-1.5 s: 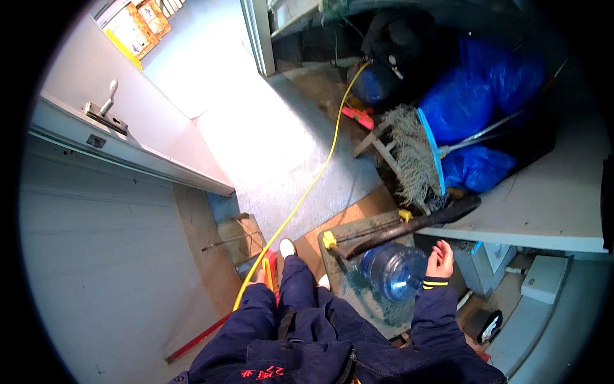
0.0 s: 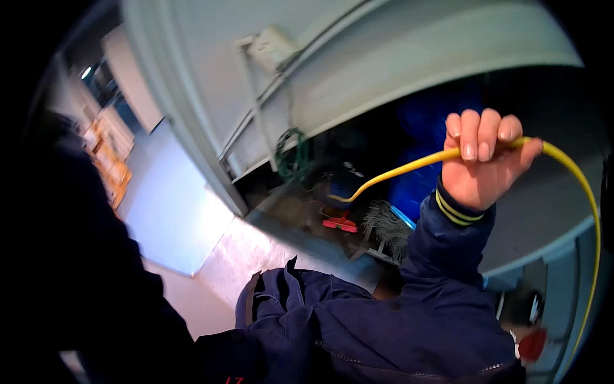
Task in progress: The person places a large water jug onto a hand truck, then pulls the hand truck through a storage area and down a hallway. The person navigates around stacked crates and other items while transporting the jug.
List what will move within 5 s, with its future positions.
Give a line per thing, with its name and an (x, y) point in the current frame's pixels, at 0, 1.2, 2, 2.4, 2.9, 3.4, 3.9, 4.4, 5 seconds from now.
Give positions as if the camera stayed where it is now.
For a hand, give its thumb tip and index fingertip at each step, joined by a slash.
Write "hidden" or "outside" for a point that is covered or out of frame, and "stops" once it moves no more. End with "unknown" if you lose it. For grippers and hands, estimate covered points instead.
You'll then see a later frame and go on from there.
platform hand truck with black handle: hidden (420, 328) (323, 296) (256, 267) (229, 246) (214, 234) (187, 222) (161, 204) (178, 217)
yellow hose: (470, 151) (415, 308) (413, 334) (322, 320) (293, 308) stops
right hand: (541, 149)/(509, 148) (409, 331)/(416, 337) (256, 304)/(261, 311) (209, 267)/(211, 273) (174, 249)/(176, 253) (164, 245)/(167, 254) (148, 226)/(149, 234) (136, 195)/(139, 203) (156, 244)/(164, 248)

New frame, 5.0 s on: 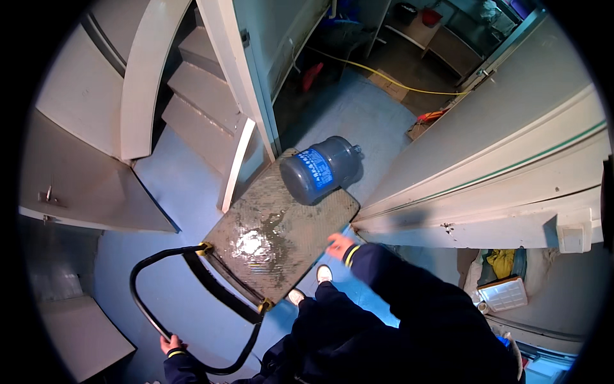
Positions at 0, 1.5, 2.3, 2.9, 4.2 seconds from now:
platform hand truck with black handle: (264, 240) (257, 271) (238, 262) (258, 287) (371, 320)
large blue water jug: (320, 169) (280, 224) (264, 252) (259, 257) (363, 316)
left hand: (172, 335)/(166, 332) outside (199, 380)/outside (239, 378)/outside (376, 363)/(363, 365)
right hand: (324, 252)/(326, 239) (298, 168)/(302, 173) (260, 215)/(259, 206) (271, 250)/(254, 246) (409, 356)/(399, 356)

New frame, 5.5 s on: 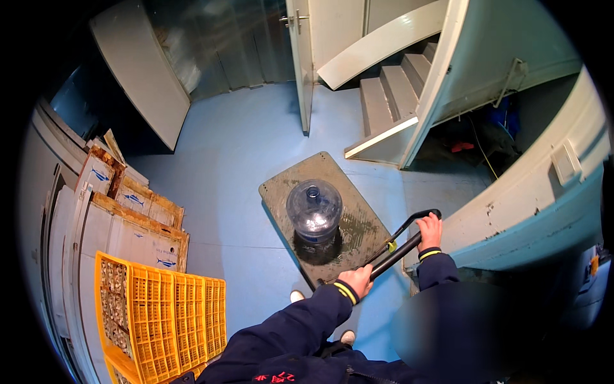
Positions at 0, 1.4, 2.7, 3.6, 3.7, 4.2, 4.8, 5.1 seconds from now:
platform hand truck with black handle: (336, 230) (238, 92) (244, 58) (281, 28) (297, 23) (298, 22) (313, 13) (313, 11)
clear plastic strip curtain: (230, 48) (230, 48) (230, 48) outside (262, 1) hidden hidden hidden
left hand: (371, 282)/(367, 272) (215, 114)/(216, 111) (229, 63)/(230, 61) outside outside (283, 24)/(282, 18) (302, 18)/(303, 16) (304, 16)/(305, 14)
right hand: (422, 233)/(418, 222) (259, 100)/(260, 95) (257, 57)/(258, 56) (291, 29)/(292, 30) (300, 25)/(301, 25) (307, 24)/(308, 23) (326, 14)/(326, 13) (326, 10)/(326, 9)

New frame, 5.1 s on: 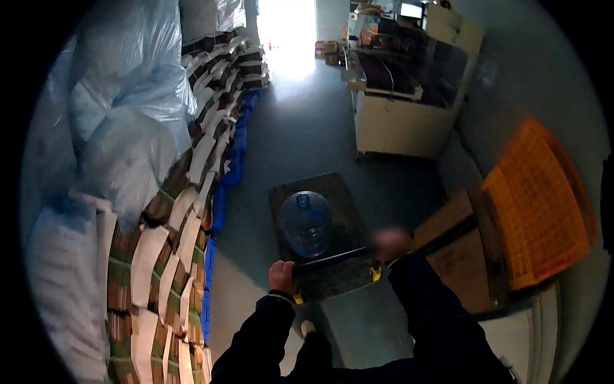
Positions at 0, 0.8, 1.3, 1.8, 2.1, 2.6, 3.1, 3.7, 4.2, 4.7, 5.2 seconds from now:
platform hand truck with black handle: (321, 242) (296, 115) (291, 87) (297, 67) (299, 62) (303, 52) (307, 47) (306, 44) (301, 41) (296, 39) (290, 37)
left hand: (291, 272)/(292, 266) (270, 123)/(269, 118) (277, 97)/(274, 93) (282, 76)/(281, 72) (287, 70)/(287, 67) (298, 57)/(299, 53) (306, 49)/(306, 46) (303, 44)/(303, 42) (297, 43)/(296, 41) (296, 40)/(295, 38) (289, 38)/(288, 37)
right hand: (377, 248)/(379, 244) (302, 125)/(304, 124) (304, 95)/(306, 97) (304, 70)/(306, 71) (306, 65)/(308, 65) (316, 55)/(317, 54) (321, 49)/(322, 48) (316, 47)/(317, 47) (307, 44)/(309, 43) (305, 41)/(306, 40) (297, 38)/(298, 38)

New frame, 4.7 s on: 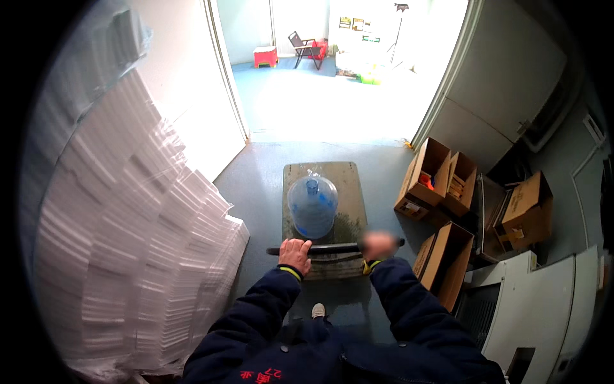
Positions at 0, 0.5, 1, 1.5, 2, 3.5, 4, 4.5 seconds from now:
platform hand truck with black handle: (324, 223) (326, 131) (310, 91) (302, 74) (285, 59) (213, 66) (185, 74) (160, 88)
left hand: (309, 262)/(310, 243) (311, 155)/(311, 140) (313, 103)/(310, 94) (317, 72)/(316, 63) (308, 57)/(303, 51) (228, 79)/(226, 81) (200, 90)/(199, 94) (160, 104)/(157, 107)
right hand: (368, 244)/(372, 247) (355, 145)/(358, 146) (346, 101)/(347, 99) (341, 76)/(342, 74) (308, 57)/(307, 57) (229, 55)/(227, 54) (193, 69)/(191, 68) (170, 80)/(169, 80)

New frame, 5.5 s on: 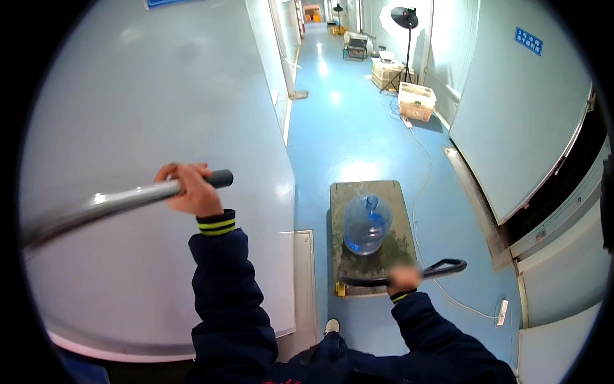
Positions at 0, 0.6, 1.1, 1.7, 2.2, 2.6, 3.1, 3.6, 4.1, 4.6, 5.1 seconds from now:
platform hand truck with black handle: (372, 242) (368, 198) (360, 186) (359, 149) (352, 124) (347, 108) (342, 91) (342, 82) (343, 79) (345, 93) (345, 93)
large blue water jug: (366, 224) (366, 224) (366, 224) (366, 224) (366, 224) (366, 224) (366, 224) (366, 224) (366, 224) (340, 71) (328, 63)
cold room door with metal lever handle: (168, 163) (193, 130) (199, 119) (219, 109) (219, 94) (219, 94) (219, 94) hidden hidden hidden hidden
left hand: (183, 164)/(177, 162) (211, 94)/(206, 94) (216, 93)/(216, 95) (231, 70)/(233, 71) (284, 155)/(276, 153) (300, 158)/(298, 160) (312, 91)/(310, 92) (317, 79)/(315, 79) (302, 76)/(299, 76) (297, 74)/(294, 75) (295, 75)/(294, 73)
right hand: (394, 277)/(396, 279) (384, 204)/(386, 204) (367, 180)/(367, 177) (364, 131)/(365, 130) (344, 102)/(344, 101) (336, 86)/(337, 85) (339, 73)/(339, 71) (342, 64)/(342, 62) (348, 56)/(350, 60) (343, 69)/(351, 68) (329, 63)/(331, 61)

